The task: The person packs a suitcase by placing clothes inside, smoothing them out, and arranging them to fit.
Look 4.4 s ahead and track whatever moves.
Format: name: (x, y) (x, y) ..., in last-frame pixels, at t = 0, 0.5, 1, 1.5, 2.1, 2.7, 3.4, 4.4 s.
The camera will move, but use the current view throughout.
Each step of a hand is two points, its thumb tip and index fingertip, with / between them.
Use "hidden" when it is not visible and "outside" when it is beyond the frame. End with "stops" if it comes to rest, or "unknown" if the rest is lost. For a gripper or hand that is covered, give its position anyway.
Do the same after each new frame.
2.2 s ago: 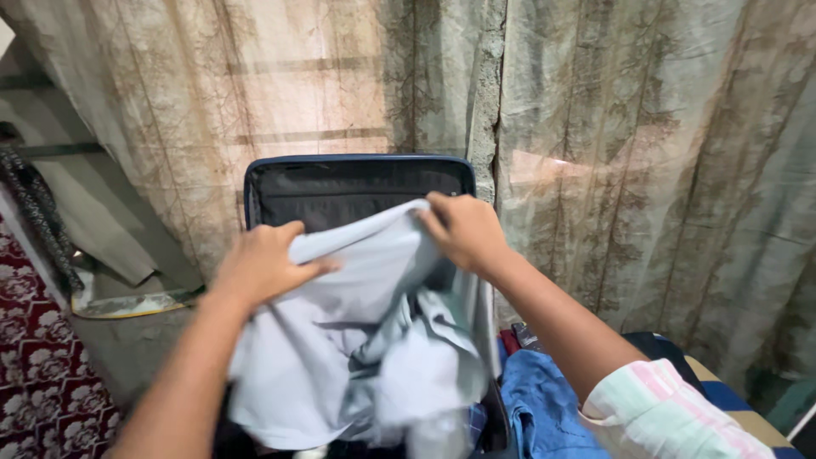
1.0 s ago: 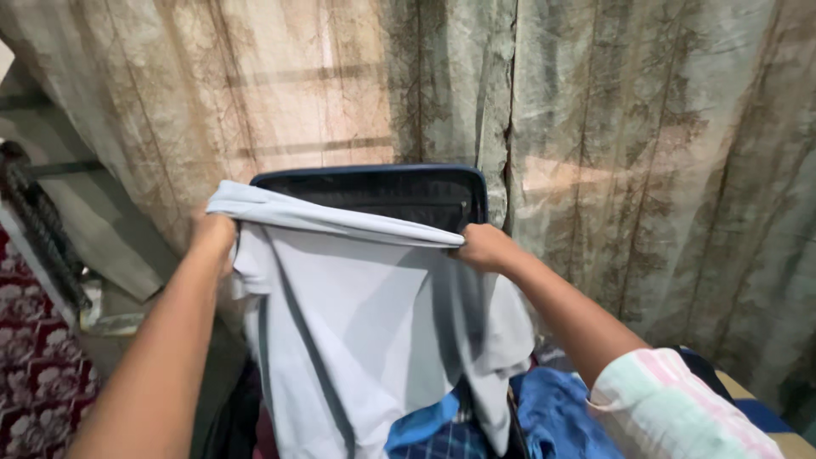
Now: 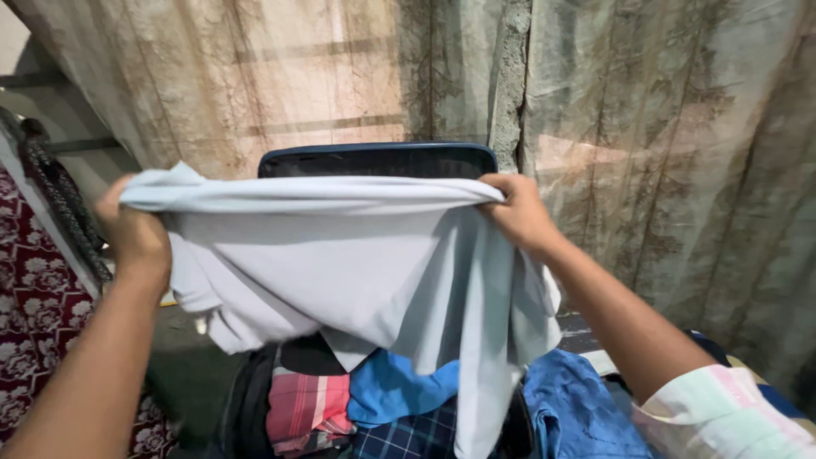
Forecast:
light grey shirt: (351, 268) (314, 263) (311, 288) (340, 329) (341, 366) (341, 383) (345, 401) (360, 401)
left hand: (141, 182)/(164, 181) (125, 167)/(137, 158) (214, 195)/(212, 192) (248, 262)/(239, 259) (249, 317)/(239, 323) (239, 417)/(237, 393) (225, 431)/(218, 403) outside/(316, 434)
right hand: (478, 202)/(471, 196) (462, 176)/(452, 172) (433, 179)/(420, 181) (453, 256)/(450, 248) (450, 308)/(464, 294) (492, 383)/(482, 364) (485, 442)/(493, 400) outside/(438, 442)

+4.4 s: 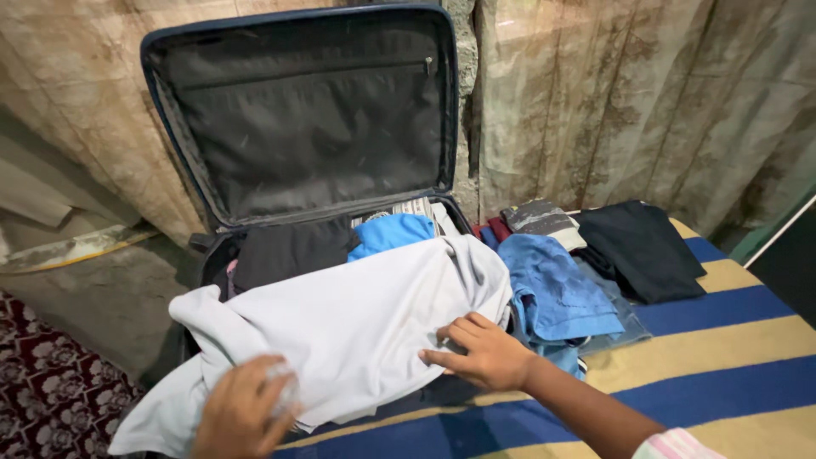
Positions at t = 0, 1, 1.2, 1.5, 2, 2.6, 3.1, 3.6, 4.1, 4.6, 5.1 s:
light grey shirt: (331, 331) (327, 349) (320, 347) (329, 339) (340, 336) (351, 336) (381, 274) (366, 238) (364, 189) (325, 146) (328, 233)
left hand: (297, 406)/(288, 374) (172, 372)/(165, 387) (145, 402)/(142, 410) (249, 319)/(219, 287) (346, 303)/(321, 257) (364, 295)/(356, 287) (296, 158)/(339, 156) (280, 133)/(292, 108) (268, 112)/(241, 105) (207, 15)/(210, 4) (252, 193)/(263, 196)
right hand: (449, 372)/(422, 355) (334, 319)/(324, 285) (334, 308)/(328, 271) (324, 316)/(327, 269) (411, 289)/(459, 256) (432, 271)/(438, 272) (479, 229)/(456, 265) (395, 159)/(376, 164) (410, 92)/(423, 101) (388, 8)/(378, 15) (380, 181)/(377, 189)

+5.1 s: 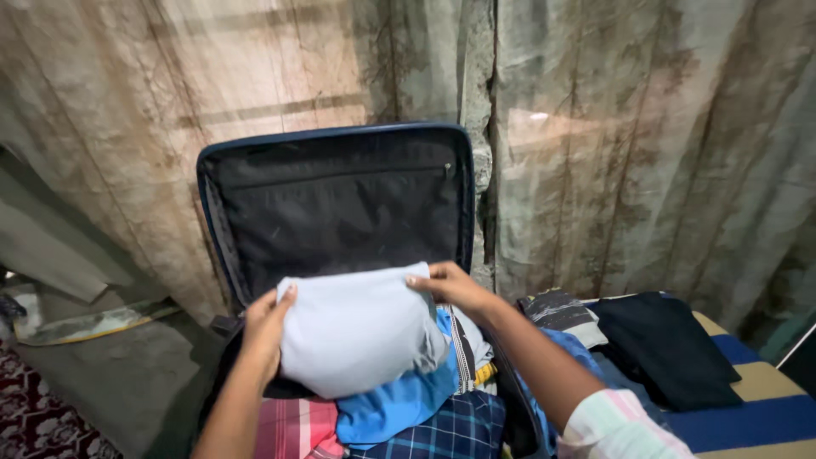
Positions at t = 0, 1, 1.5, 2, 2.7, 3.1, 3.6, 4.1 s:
light grey shirt: (357, 329) (364, 355) (375, 352) (373, 355) (383, 375) (386, 382) (387, 393) (383, 403)
left hand: (291, 289)/(300, 291) (342, 327)/(334, 308) (346, 330)/(338, 309) (331, 335)/(319, 310) (331, 383)/(341, 396) (376, 370)/(356, 334) (353, 364)/(333, 349) (334, 357)/(335, 368)
right hand: (408, 281)/(405, 287) (349, 339)/(356, 313) (401, 326)/(410, 305) (402, 325)/(419, 297) (429, 358)/(439, 347) (397, 380)/(399, 336) (405, 368)/(418, 318) (392, 390)/(392, 359)

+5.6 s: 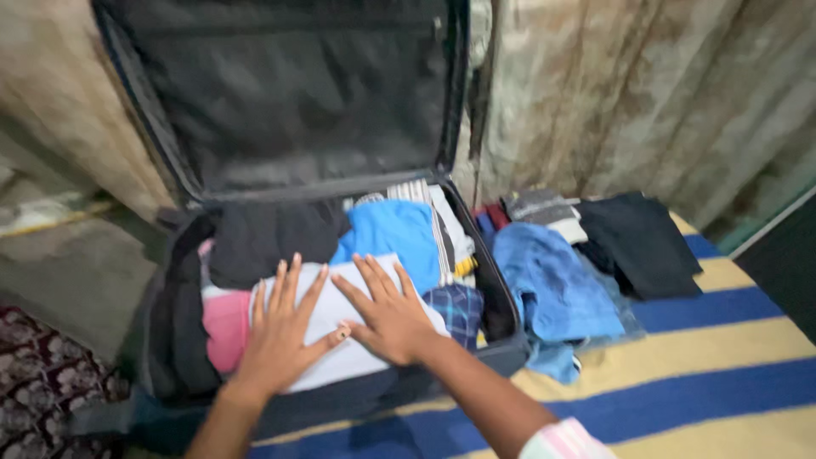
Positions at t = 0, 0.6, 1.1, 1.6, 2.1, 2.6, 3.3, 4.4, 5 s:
blue polo shirt with striped trim: (551, 291) (551, 291) (551, 291) (551, 291) (551, 291) (551, 291) (551, 291) (551, 308) (569, 287)
left hand: (344, 332)/(321, 269) (349, 353)/(333, 273) (296, 380)/(321, 288) (300, 374)/(322, 289) (333, 305)/(322, 262) (329, 296)/(306, 255) (319, 299)/(293, 263) (548, 280)/(502, 237) (524, 212)/(502, 215)
right hand: (342, 324)/(333, 273) (344, 347)/(340, 275) (393, 370)/(350, 288) (381, 367)/(358, 283) (359, 322)/(360, 267) (358, 314)/(369, 257) (357, 316)/(371, 261) (532, 296)/(535, 253) (577, 257)/(568, 238)

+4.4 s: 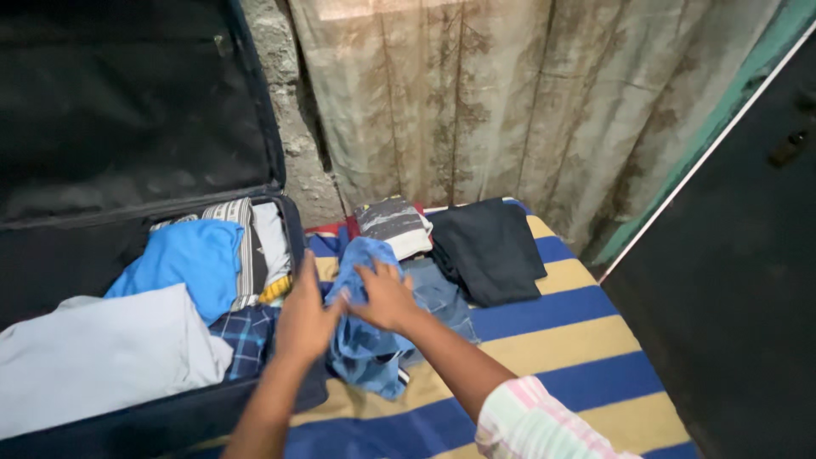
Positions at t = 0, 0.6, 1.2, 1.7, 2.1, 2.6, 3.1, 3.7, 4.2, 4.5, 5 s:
blue polo shirt with striped trim: (367, 319) (370, 298) (198, 204) (111, 239) outside outside outside outside (26, 262) outside (12, 213)
left hand: (346, 293)/(305, 253) (315, 228)/(304, 232) (51, 110)/(9, 77) outside outside outside outside outside outside outside outside
right hand: (345, 309)/(358, 265) (355, 270)/(358, 251) (275, 131)/(283, 87) (153, 166)/(134, 83) outside (94, 75)/(65, 76) (200, 50)/(189, 83) outside (38, 121)/(39, 72) outside outside

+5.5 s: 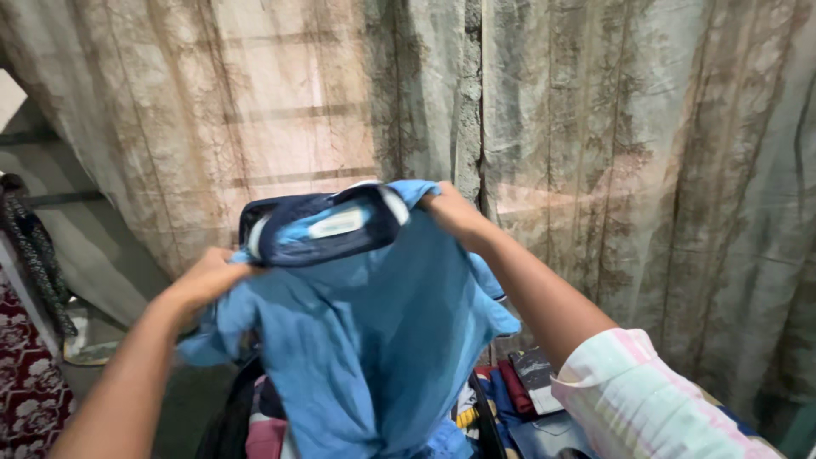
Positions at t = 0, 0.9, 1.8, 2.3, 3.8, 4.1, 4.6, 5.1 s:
blue polo shirt with striped trim: (363, 319) (360, 334) (352, 345) (335, 330) (366, 337) (356, 323) (319, 308) (347, 314)
left hand: (268, 268)/(265, 273) (325, 264)/(316, 245) (323, 287)/(340, 250) (293, 255)/(304, 237) (330, 263)/(338, 260) (273, 239)/(281, 230) (259, 200)/(265, 200) (271, 207)/(260, 208)
right hand: (414, 200)/(403, 209) (356, 272)/(354, 259) (345, 268)/(335, 257) (342, 247)/(333, 228) (335, 237)/(332, 242) (374, 224)/(372, 233) (379, 199)/(378, 202) (396, 213)/(403, 213)

